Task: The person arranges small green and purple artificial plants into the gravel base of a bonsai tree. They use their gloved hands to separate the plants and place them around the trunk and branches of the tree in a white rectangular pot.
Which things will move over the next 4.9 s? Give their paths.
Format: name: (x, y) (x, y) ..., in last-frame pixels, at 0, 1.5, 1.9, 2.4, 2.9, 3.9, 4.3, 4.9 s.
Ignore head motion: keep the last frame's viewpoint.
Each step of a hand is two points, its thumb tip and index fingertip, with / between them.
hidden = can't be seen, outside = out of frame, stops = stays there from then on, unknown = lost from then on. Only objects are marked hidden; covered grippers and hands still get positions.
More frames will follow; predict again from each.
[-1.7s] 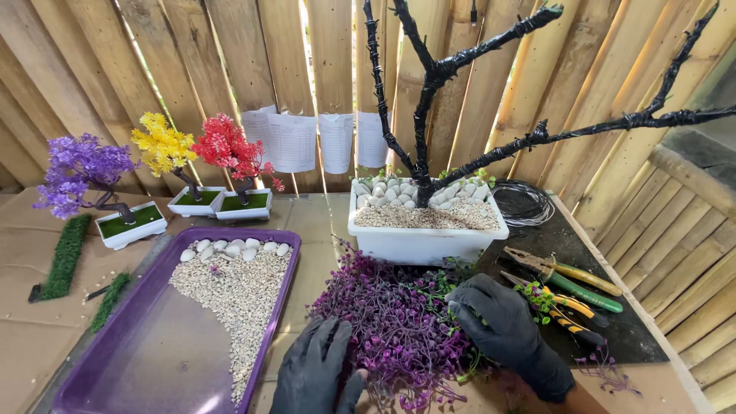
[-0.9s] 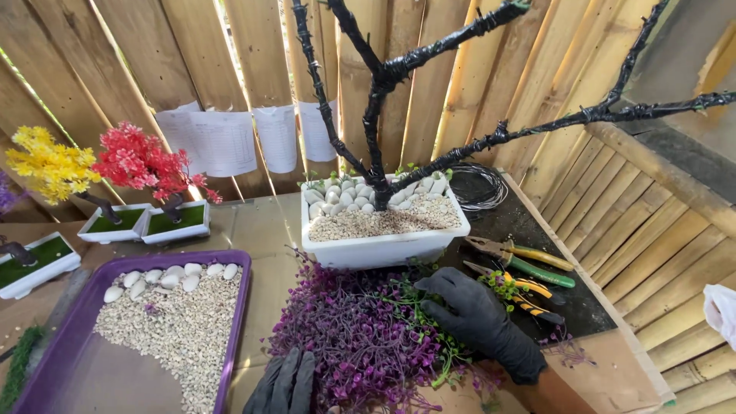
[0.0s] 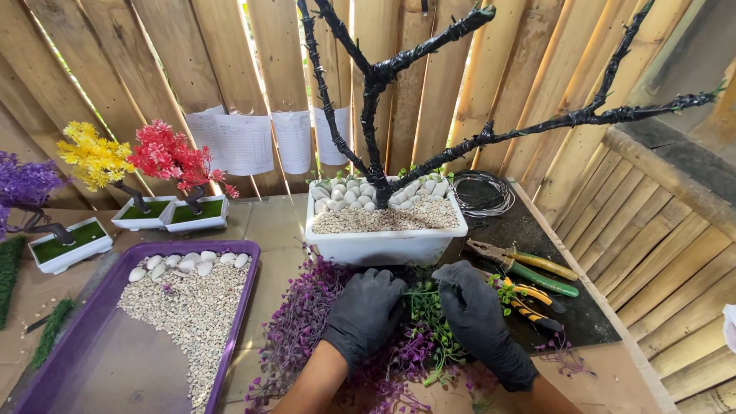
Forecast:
small green plastic sprig: (421, 290) (431, 280) (436, 277) (432, 184) (423, 182) (419, 181) (416, 182) (409, 180)
left hand: (395, 307)/(400, 290) (401, 288)/(403, 289) (399, 289)/(404, 287) (396, 279)/(392, 267) stops
right hand: (448, 290)/(437, 275) (426, 294)/(430, 267) (413, 287)/(417, 280) (416, 191)/(430, 176) (405, 187)/(429, 178) (403, 186)/(421, 186) (404, 192)/(410, 180) (401, 196)/(402, 177)

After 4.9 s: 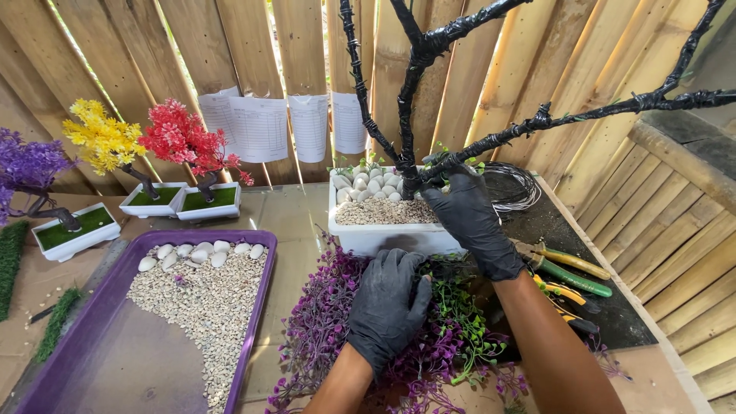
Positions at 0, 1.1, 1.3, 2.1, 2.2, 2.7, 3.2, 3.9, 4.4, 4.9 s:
small green plastic sprig: (438, 171) (438, 174) (436, 174) (434, 161) (435, 162) (435, 156) stops
left hand: (427, 277)/(421, 268) (430, 278)/(425, 266) (431, 273)/(429, 258) (403, 196)/(401, 186) (402, 198)/(400, 187) (403, 202)/(398, 192) (402, 200)/(395, 190) (399, 203)/(393, 198) (393, 192)/(384, 203) (416, 244)/(420, 234)
right hand: (427, 188)/(428, 168) (419, 188)/(437, 182) (425, 185)/(426, 174) (414, 187)/(425, 175) (413, 189)/(425, 176) (419, 174)/(443, 164) (449, 176)/(477, 170) (417, 281)/(421, 263) (442, 246)/(439, 241) (445, 255)/(449, 245)

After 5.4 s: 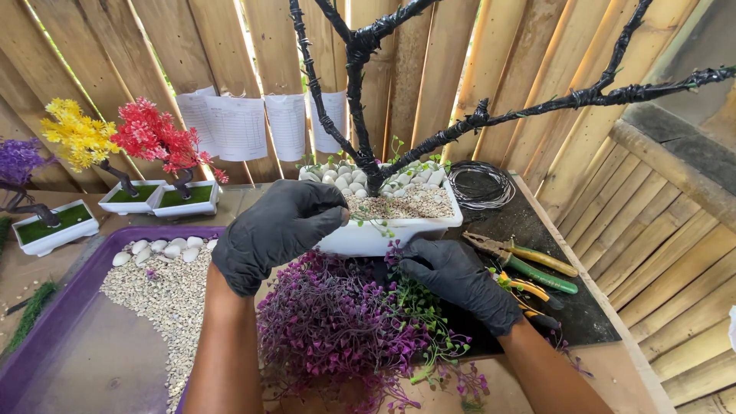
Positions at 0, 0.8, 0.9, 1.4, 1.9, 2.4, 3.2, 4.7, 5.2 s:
small green plastic sprig: (374, 227) (399, 261) (406, 266) (398, 259) (408, 246) (394, 244) (404, 243) (351, 169) (355, 179)
left hand: (349, 215)/(351, 205) (366, 244)/(373, 235) (370, 251)/(375, 241) (396, 260)/(398, 251) (384, 256)/(386, 255) (386, 261)/(383, 256) (387, 258)/(387, 265) (364, 180)/(358, 179) (362, 185)/(358, 179)
right hand: (399, 261)/(406, 257) (393, 273)/(396, 244) (387, 284)/(393, 243) (397, 255)/(402, 239) (405, 248)/(410, 229) (399, 254)/(407, 230) (388, 245)/(400, 233) (407, 233)/(412, 216) (406, 234)/(412, 218)

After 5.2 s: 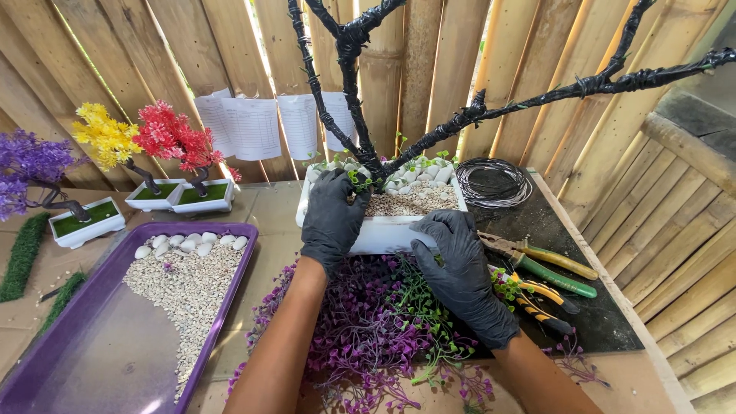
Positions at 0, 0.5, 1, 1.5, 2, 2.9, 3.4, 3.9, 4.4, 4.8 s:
small green plastic sprig: (360, 182) (367, 177) (370, 180) (368, 191) (370, 192) (366, 193) (366, 193) (366, 192) (370, 194) (373, 194)
left hand: (366, 188)/(362, 181) (371, 191)/(365, 179) (373, 192)/(366, 184) (374, 194)/(368, 190) (374, 197)/(369, 189) (373, 199)/(366, 189) (375, 200)/(369, 191) (375, 196)/(369, 190) (374, 202)/(371, 193) (375, 203)/(371, 192)
right hand: (410, 238)/(415, 221) (420, 176)/(438, 147) (399, 172)/(416, 159) (397, 169)/(412, 158) (394, 178)/(412, 169) (397, 176)/(419, 168) (394, 187)/(397, 177) stops

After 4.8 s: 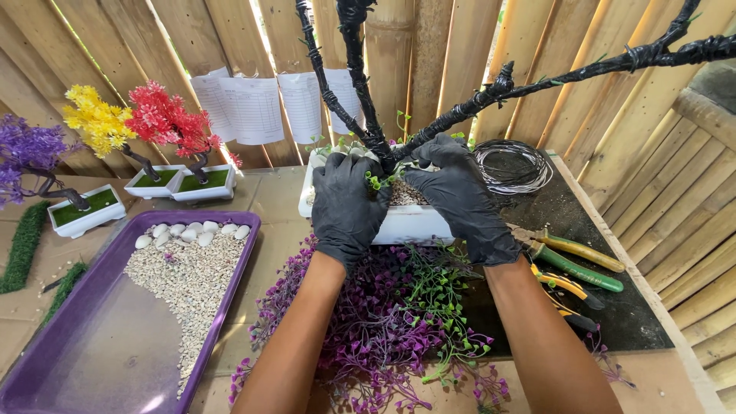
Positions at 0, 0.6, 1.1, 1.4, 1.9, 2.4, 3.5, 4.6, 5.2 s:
small green plastic sprig: (379, 181) (371, 181) (371, 179) (371, 178) (340, 171) (340, 165) (353, 180) (368, 183) (364, 178)
left hand: (383, 189)/(378, 178) (378, 184)/(373, 171) (378, 179)/(373, 175) (380, 180)/(374, 176) (366, 163)/(353, 166) (347, 147)/(340, 156) (364, 181)/(356, 178) (379, 184)/(372, 180) (376, 177)/(374, 176)
right hand: (400, 173)/(408, 159) (401, 174)/(409, 159) (401, 173)/(410, 158) (401, 174)/(411, 159) (405, 166)/(415, 158) (432, 150)/(438, 138) (414, 192)/(416, 181) (421, 179)/(429, 168) (420, 148)/(428, 126)

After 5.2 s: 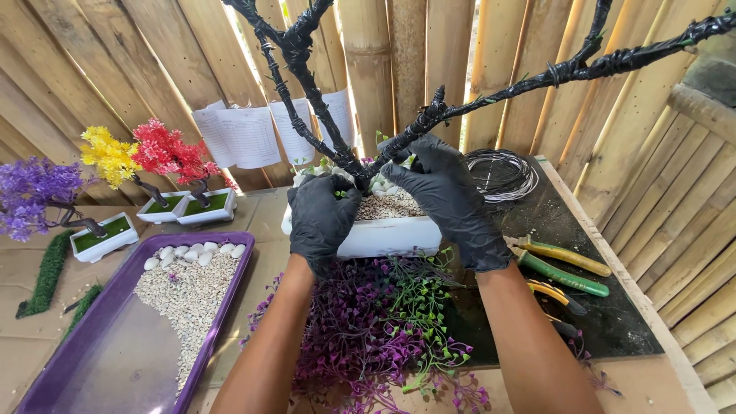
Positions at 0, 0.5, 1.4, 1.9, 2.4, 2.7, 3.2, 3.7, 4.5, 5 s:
small green plastic sprig: (342, 194) (340, 196) (321, 197) (310, 213) stops
small purple plastic sprig: hidden hidden hidden hidden hidden hidden hidden hidden (416, 237) (386, 243)
left hand: (354, 193)/(353, 192) (354, 193)/(353, 191) (338, 193)/(332, 193) (290, 202)/(286, 213) (356, 316)/(350, 305) (383, 302)/(386, 268) (378, 302)/(376, 279) (383, 305)/(382, 274) (349, 270)/(351, 279) (365, 278)/(367, 278)
right hand: (386, 164)/(392, 143) (381, 159)/(387, 141) (383, 168)/(388, 146) (406, 177)/(411, 176) (375, 283)/(382, 269) (401, 284)/(408, 261) (402, 268)/(405, 259) (399, 271)/(403, 260) (421, 261)/(421, 236) (381, 294)/(382, 267)

